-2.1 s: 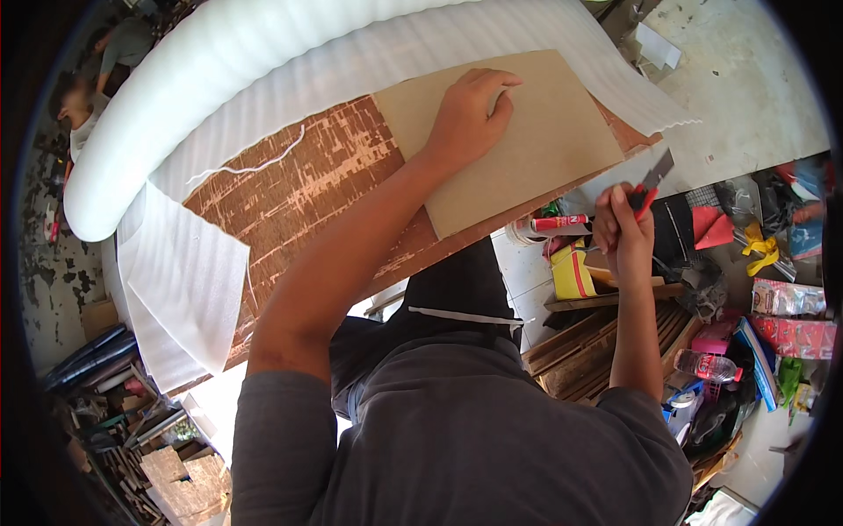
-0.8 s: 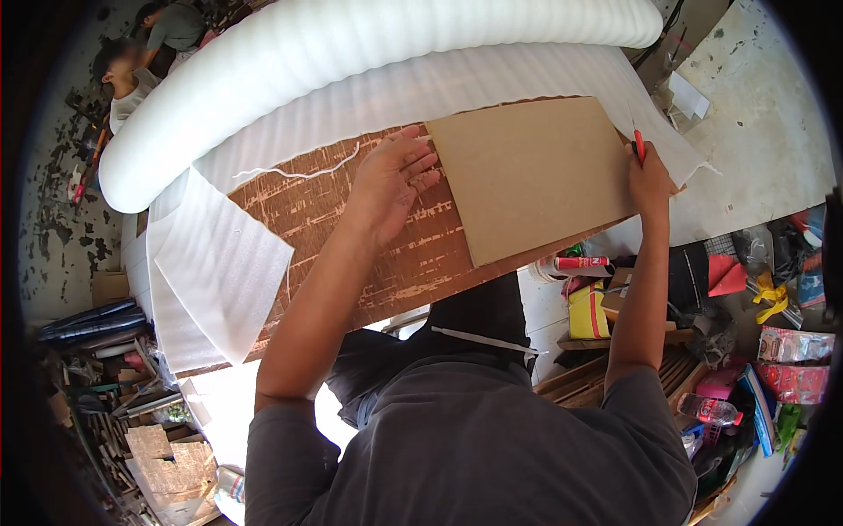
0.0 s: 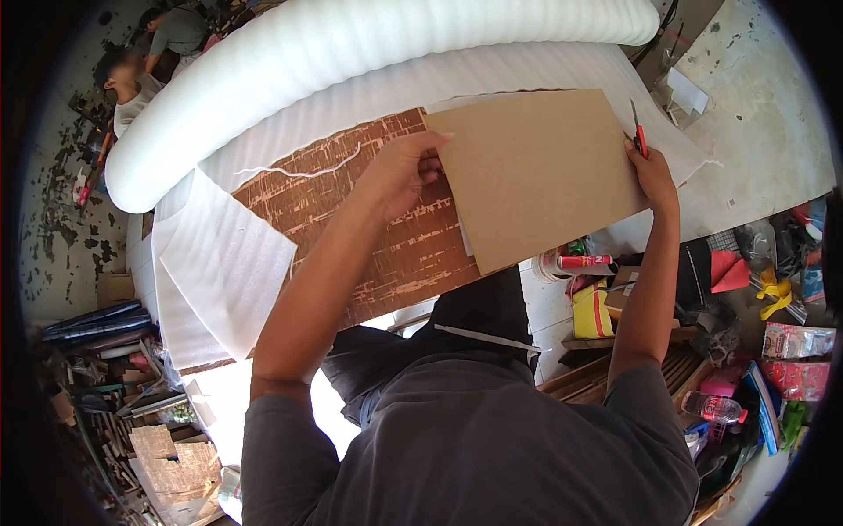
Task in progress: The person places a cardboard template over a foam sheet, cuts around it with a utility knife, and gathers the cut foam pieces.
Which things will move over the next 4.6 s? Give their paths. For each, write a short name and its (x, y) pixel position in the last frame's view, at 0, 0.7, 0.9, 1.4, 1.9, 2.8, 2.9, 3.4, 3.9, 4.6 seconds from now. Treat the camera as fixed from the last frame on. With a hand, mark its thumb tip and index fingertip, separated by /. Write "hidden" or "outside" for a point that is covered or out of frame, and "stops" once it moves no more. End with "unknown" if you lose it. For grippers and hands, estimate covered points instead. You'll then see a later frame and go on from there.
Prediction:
brown cardboard template: (540, 171) (538, 172) (542, 175) (543, 184) (543, 187) (538, 185) (537, 185) (542, 177) (532, 188) (527, 190)
red utility knife: (640, 138) (638, 139) (642, 142) (642, 142) (638, 143) (640, 144) (638, 144) (650, 144) (655, 166) (620, 109)
white rectangular foam sheet: (527, 164) (532, 162) (536, 164) (539, 174) (539, 179) (524, 168) stops
left hand: (444, 134)/(450, 138) (439, 97)/(444, 98) (440, 94)/(444, 98) (436, 91)/(447, 105) (434, 93)/(445, 110) (411, 177)/(411, 185) (416, 191)/(406, 205) (472, 168)/(446, 157) (462, 166)/(446, 156) (452, 167)/(439, 160)
right hand: (626, 141)/(627, 159) (623, 144)/(618, 151) (624, 146)/(619, 154) (626, 147)/(619, 153) (624, 150)/(619, 156) (625, 145)/(623, 156) (625, 146)/(625, 155) (634, 141)/(629, 148) (644, 165)/(651, 162) (613, 116)/(613, 115)

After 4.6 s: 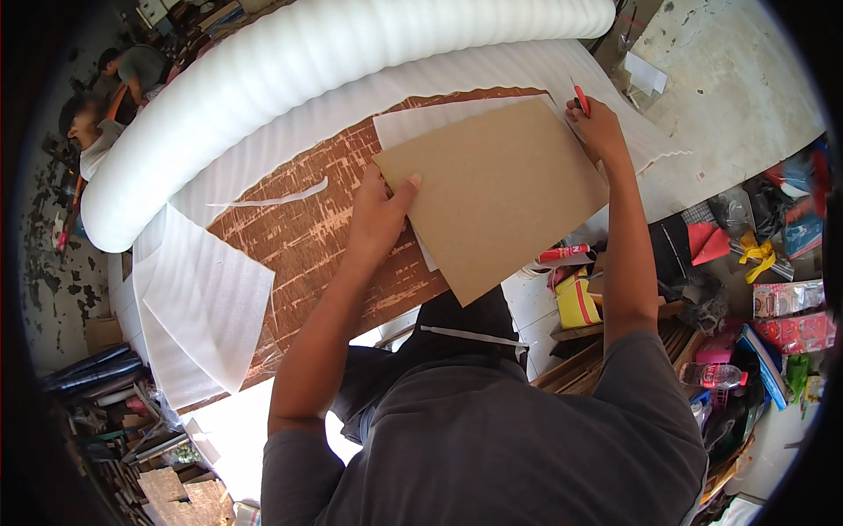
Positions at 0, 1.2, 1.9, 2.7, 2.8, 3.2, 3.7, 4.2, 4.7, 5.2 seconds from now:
brown cardboard template: (495, 191) (425, 235) (418, 230) (409, 235) (405, 236) (410, 230) (411, 219) (393, 215) (386, 216) (382, 213)
red utility knife: (581, 100) (576, 110) (548, 119) (548, 136) stops
white rectangular foam sheet: (483, 171) (483, 171) (483, 171) (360, 234) (357, 235) (365, 230) (369, 221) (330, 229) (327, 234) (325, 236)
left hand: (419, 177)/(406, 171) (327, 238)/(321, 226) (313, 250)/(297, 240) (310, 256)/(284, 240) (307, 257)/(284, 244) (304, 256)/(290, 247) (323, 258)/(312, 251) (296, 263)/(286, 256) (280, 266)/(279, 257) (296, 263)/(301, 241)
right hand: (575, 107)/(574, 106) (571, 113)/(574, 105) (546, 116)/(556, 106) (500, 148)/(503, 156) (500, 146)/(504, 156) (511, 144)/(512, 153) (519, 146)/(520, 152) (513, 166)/(501, 133) (497, 169)/(483, 153) (488, 162)/(479, 148)

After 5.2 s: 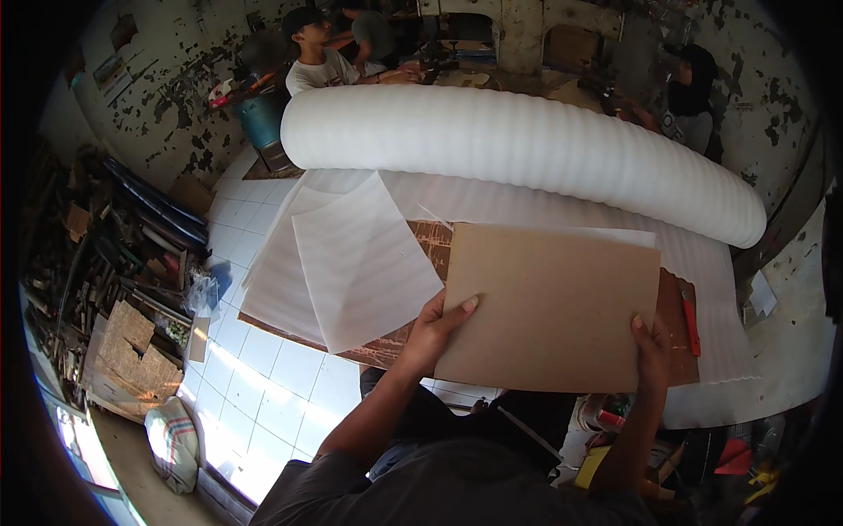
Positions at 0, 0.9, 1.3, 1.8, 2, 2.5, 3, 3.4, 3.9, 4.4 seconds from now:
brown cardboard template: (551, 309) (590, 299) (620, 288) (616, 299) stops
white rectangular foam sheet: (545, 302) (473, 266) (458, 289) (415, 284) (396, 281) (423, 289) (436, 293) (439, 299) (353, 245) (364, 263)
left hand: (472, 300)/(479, 287) (422, 280)/(423, 274) (383, 291)/(370, 267) (331, 283)/(312, 268) (318, 282)/(307, 277) (298, 285)/(298, 270) (327, 287)/(328, 281) (349, 288)/(350, 282) (291, 285)/(289, 283) (354, 310)/(356, 306)
right hand: (639, 317)/(633, 302) (674, 315)/(668, 309) (684, 319)/(689, 311) (684, 322)/(691, 313) (687, 320)/(696, 311) (567, 323)/(584, 286) (560, 336)/(545, 317) (550, 343)/(549, 322) (553, 338)/(550, 327) (527, 339)/(523, 327)

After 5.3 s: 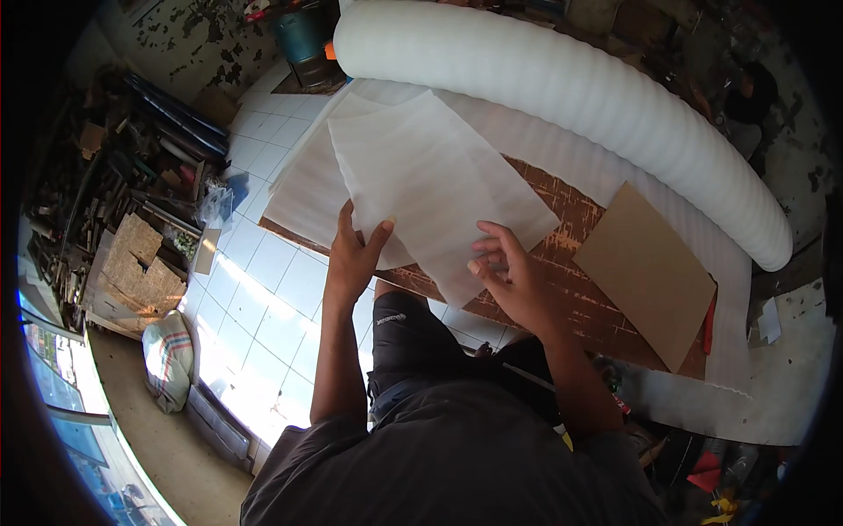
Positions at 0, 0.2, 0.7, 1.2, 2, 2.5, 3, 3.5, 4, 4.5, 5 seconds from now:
white rectangular foam sheet: (441, 195) (438, 192) (352, 168) (340, 160) (387, 173) (487, 270) (554, 137) (561, 167) (573, 172) (549, 173) (531, 222)
white rectangular foam sheet: (402, 171) (402, 171) (402, 171) (402, 171) (385, 172) (488, 265) (553, 138) hidden hidden hidden hidden
white rectangular foam sheet: (306, 187) (306, 187) (306, 187) (306, 187) (395, 177) (507, 246) (574, 101) hidden hidden hidden hidden
left hand: (393, 221)/(356, 207) (409, 227)/(378, 198) (290, 177)/(277, 172) (301, 179)/(277, 171) (329, 197)/(327, 173) (426, 302)/(422, 253) (486, 209)/(456, 157) (503, 163)/(457, 108) (491, 170)/(468, 141) (495, 213)/(487, 196) (497, 223)/(493, 208)
right hand: (477, 263)/(490, 222) (457, 274)/(456, 237) (534, 266)/(537, 241) (533, 274)/(537, 249) (539, 268)/(539, 247) (554, 284)/(545, 251) (601, 210)/(601, 194) (644, 199)/(643, 172) (656, 218)/(649, 181) (615, 237)/(609, 215) (599, 241)/(571, 236)

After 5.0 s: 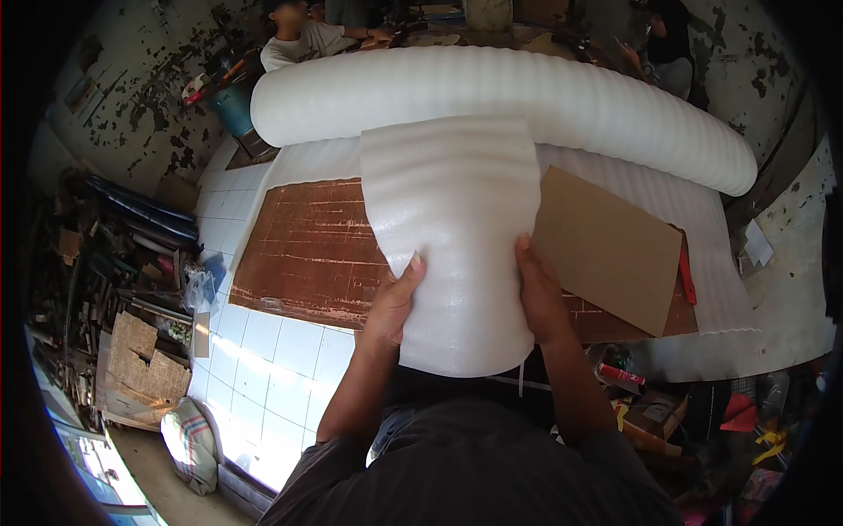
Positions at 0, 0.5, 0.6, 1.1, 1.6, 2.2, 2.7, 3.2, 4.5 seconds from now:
white rectangular foam sheet: (456, 239) (416, 222) (418, 219) (403, 227) (445, 238) (469, 251) (481, 263) stops
small thin foam scrap: (522, 380) (509, 289) (516, 284) (623, 220) hidden hidden hidden hidden hidden
left hand: (417, 251)/(420, 237) (366, 239)/(367, 226) (365, 239)/(366, 226) (345, 240)/(355, 231) (398, 266)/(404, 258) (361, 258)/(362, 239) (341, 257)/(333, 240) (384, 268)/(373, 247) (388, 266)/(373, 249)
right hand: (526, 236)/(504, 239) (513, 272)/(505, 283) (510, 276)/(503, 292) (628, 244)/(609, 245) (518, 285)/(507, 255) (560, 282)/(558, 274) (561, 279)/(566, 277) (630, 262)/(631, 257) (683, 278)/(693, 267)

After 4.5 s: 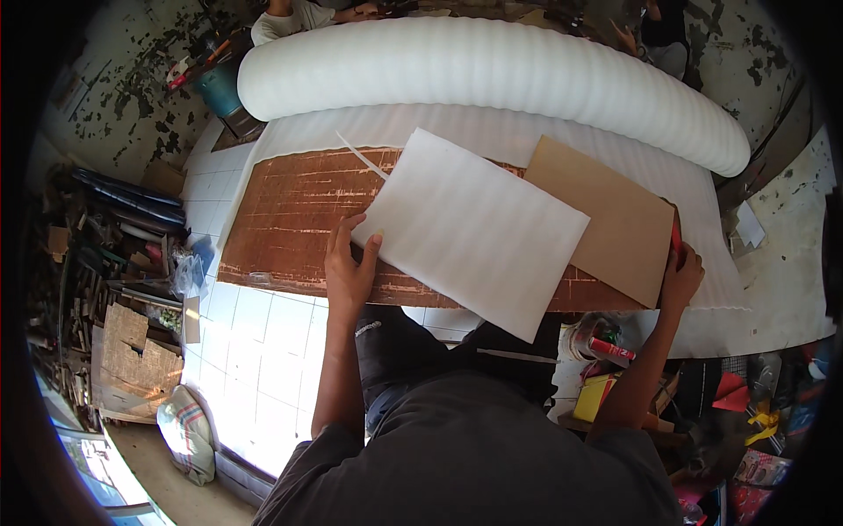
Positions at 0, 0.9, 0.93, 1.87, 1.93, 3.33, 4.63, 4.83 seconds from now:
red utility knife: (677, 239) (676, 240) (678, 240) (695, 243) (694, 242) (692, 225) (264, 136) (272, 138)
left hand: (377, 235)/(362, 218) (382, 242)/(368, 220) (382, 242)/(369, 221) (383, 241)/(372, 220) (382, 241)/(371, 220) (385, 243)/(372, 224) (250, 171)/(247, 181) (250, 174)/(245, 183)
right hand: (675, 253)/(685, 243) (678, 253)/(688, 243) (679, 254)/(689, 243) (700, 258)/(705, 257) (700, 259)/(705, 258) (690, 240)/(669, 248) (287, 134)/(286, 128) (292, 137)/(288, 131)

